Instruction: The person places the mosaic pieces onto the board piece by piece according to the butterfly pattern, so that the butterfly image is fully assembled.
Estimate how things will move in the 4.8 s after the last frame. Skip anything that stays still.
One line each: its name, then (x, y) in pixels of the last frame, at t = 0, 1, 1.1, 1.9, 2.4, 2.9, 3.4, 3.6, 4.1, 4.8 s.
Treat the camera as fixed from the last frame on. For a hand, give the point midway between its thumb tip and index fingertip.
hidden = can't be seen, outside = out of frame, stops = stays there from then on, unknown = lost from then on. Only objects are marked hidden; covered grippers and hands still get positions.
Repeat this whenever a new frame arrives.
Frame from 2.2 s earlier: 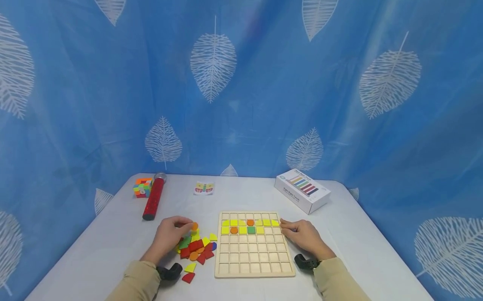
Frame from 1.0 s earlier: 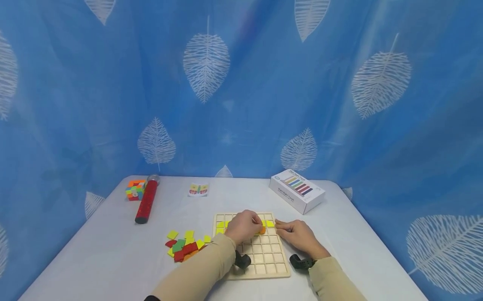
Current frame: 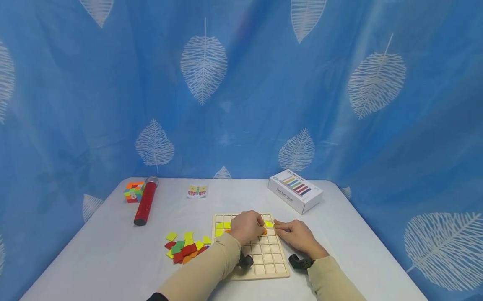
yellow square mosaic piece: (171, 237) (171, 237) (171, 237) (172, 235) (173, 235) (172, 233) (189, 228) (211, 227) (261, 228) (271, 231)
left hand: (265, 231) (193, 230) (178, 233) (169, 238) (168, 236) (170, 238) (187, 228) (211, 226) (261, 228) (271, 229)

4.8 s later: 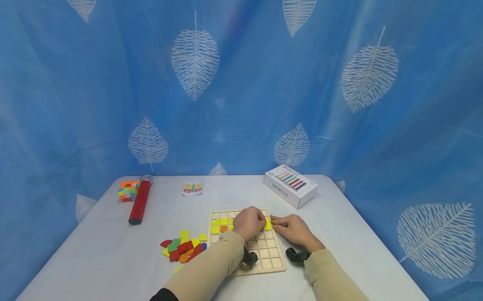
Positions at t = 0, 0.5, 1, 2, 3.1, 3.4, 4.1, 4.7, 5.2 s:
yellow quarter-circle mosaic piece: (202, 237) (202, 237) (202, 237) (203, 236) (213, 241) (214, 238) stops
red quarter-circle mosaic piece: (178, 280) (178, 280) (178, 280) (190, 279) (192, 280) stops
left hand: (266, 224) (250, 229) (176, 230) (204, 239) (213, 242) (212, 242) (214, 241) (205, 227) (183, 233)

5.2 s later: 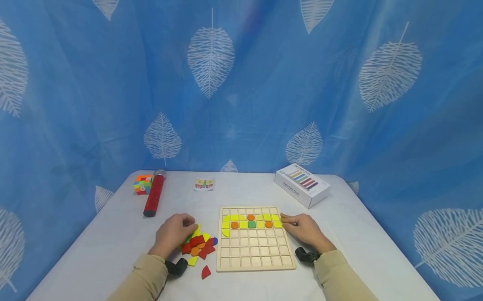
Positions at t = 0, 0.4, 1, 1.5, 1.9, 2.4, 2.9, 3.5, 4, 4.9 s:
yellow square mosaic piece: (197, 231) (196, 231) (214, 227) (235, 231) stops
left hand: (195, 227) (196, 230) (212, 226) (234, 230) (234, 233) (205, 229) (203, 237) (190, 230) (190, 241) (193, 248)

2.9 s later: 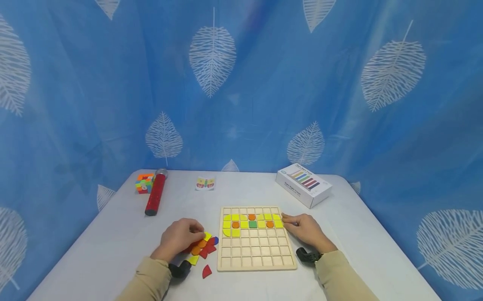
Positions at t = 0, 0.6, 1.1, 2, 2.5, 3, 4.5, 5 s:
yellow square mosaic piece: hidden (197, 235) (197, 235) (197, 229) (198, 230) (199, 228) (244, 233) (245, 233)
yellow mosaic piece: (193, 260) (193, 260) (193, 260) hidden hidden (191, 244) hidden hidden
left hand: (204, 236) (191, 229) (190, 240) (194, 248) (195, 245) (199, 232) (245, 231) (224, 228)

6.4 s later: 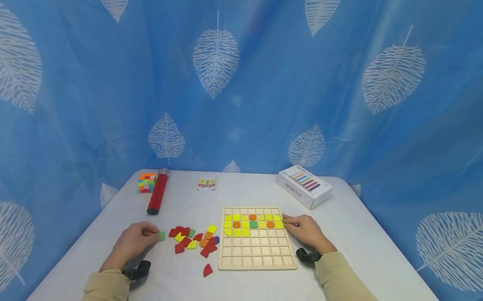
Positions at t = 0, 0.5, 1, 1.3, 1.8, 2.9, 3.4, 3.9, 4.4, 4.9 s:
green square mosaic piece: (161, 237) (188, 229) (238, 224) (250, 229) (255, 231) stops
yellow square mosaic piece: (212, 229) (212, 229) (212, 229) (212, 229) (212, 229) (212, 229) (212, 229) (214, 228) (212, 226) (255, 227)
left hand: (160, 237) (186, 230) (237, 224) (250, 226) (254, 231) (186, 220) (209, 226) (214, 231) (214, 227) (254, 227)

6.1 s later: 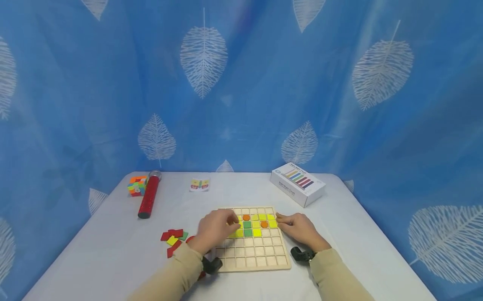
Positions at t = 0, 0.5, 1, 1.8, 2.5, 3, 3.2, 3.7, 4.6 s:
yellow square mosaic piece: (172, 241) (172, 241) (176, 240) (174, 240) (184, 231) (241, 227) (255, 227) (266, 230) (266, 233)
left hand: (237, 228) (171, 240) (173, 245) (171, 246) (182, 234) (240, 228) (252, 227) (265, 230) (241, 230)

